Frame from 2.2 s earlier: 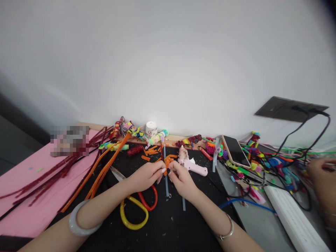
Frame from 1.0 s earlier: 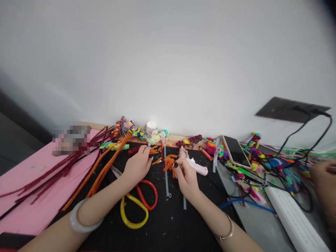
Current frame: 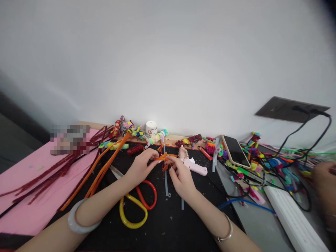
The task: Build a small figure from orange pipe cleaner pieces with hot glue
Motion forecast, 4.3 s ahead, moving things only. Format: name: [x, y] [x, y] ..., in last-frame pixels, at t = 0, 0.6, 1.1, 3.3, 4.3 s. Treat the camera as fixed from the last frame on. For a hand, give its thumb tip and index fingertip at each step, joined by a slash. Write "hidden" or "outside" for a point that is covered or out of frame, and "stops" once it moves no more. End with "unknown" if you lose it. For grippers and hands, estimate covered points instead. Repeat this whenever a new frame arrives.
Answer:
short orange pipe cleaner piece: [162, 158] [152, 152] [151, 150] [170, 168] [174, 177]
left hand: [158, 160]/[159, 158] [153, 153]/[152, 153] [154, 152]/[153, 151] [163, 167]/[166, 169] [168, 176]/[171, 179]
right hand: [172, 168]/[167, 158] [172, 168]/[167, 163] [172, 168]/[166, 165] unknown

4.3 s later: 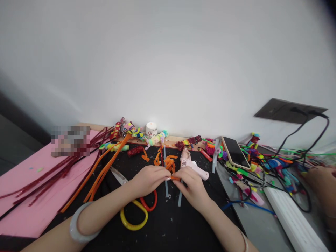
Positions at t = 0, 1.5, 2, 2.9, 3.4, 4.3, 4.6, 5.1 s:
left hand: [168, 177]/[171, 180] [169, 178]/[170, 180] [170, 176]/[167, 183] [171, 177]/[164, 181] [172, 178]/[166, 182] stops
right hand: [175, 180]/[172, 177] [176, 177]/[176, 180] [179, 175]/[182, 183] [175, 180]/[171, 177] [175, 182]/[172, 186] [178, 184]/[176, 188] [181, 179]/[177, 176] [179, 179]/[174, 179]

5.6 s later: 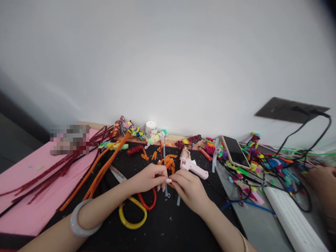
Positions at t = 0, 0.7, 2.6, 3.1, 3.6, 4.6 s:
pink hot glue gun: [191, 165] [191, 165] [184, 165] [182, 165] [184, 164] [186, 163]
short orange pipe cleaner piece: [171, 183] [172, 181] [161, 159] [163, 157] stops
left hand: [171, 179]/[164, 184] [170, 176]/[164, 182] [158, 157]/[157, 164] stops
right hand: [173, 181]/[169, 181] [176, 177]/[175, 182] [180, 171]/[178, 167] [179, 172]/[175, 165] unknown

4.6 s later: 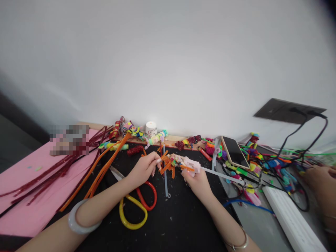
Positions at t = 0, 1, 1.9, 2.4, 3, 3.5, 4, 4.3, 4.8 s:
short orange pipe cleaner piece: [164, 157] [164, 157] [165, 158] [174, 166] [175, 168] [175, 169] [171, 175] [171, 177] [171, 178]
left hand: [159, 160]/[159, 166] [160, 159]/[159, 166] [160, 160]/[160, 166] [166, 168]/[166, 176] [170, 170]/[169, 180] [170, 174]/[170, 180] [170, 172]/[167, 180] [170, 173]/[167, 181] [170, 176]/[168, 183]
right hand: [183, 170]/[180, 164] [184, 169]/[181, 163] [192, 168]/[191, 156] [181, 172]/[175, 170] [180, 171]/[178, 174] [179, 171]/[178, 175] [176, 178]/[176, 181] stops

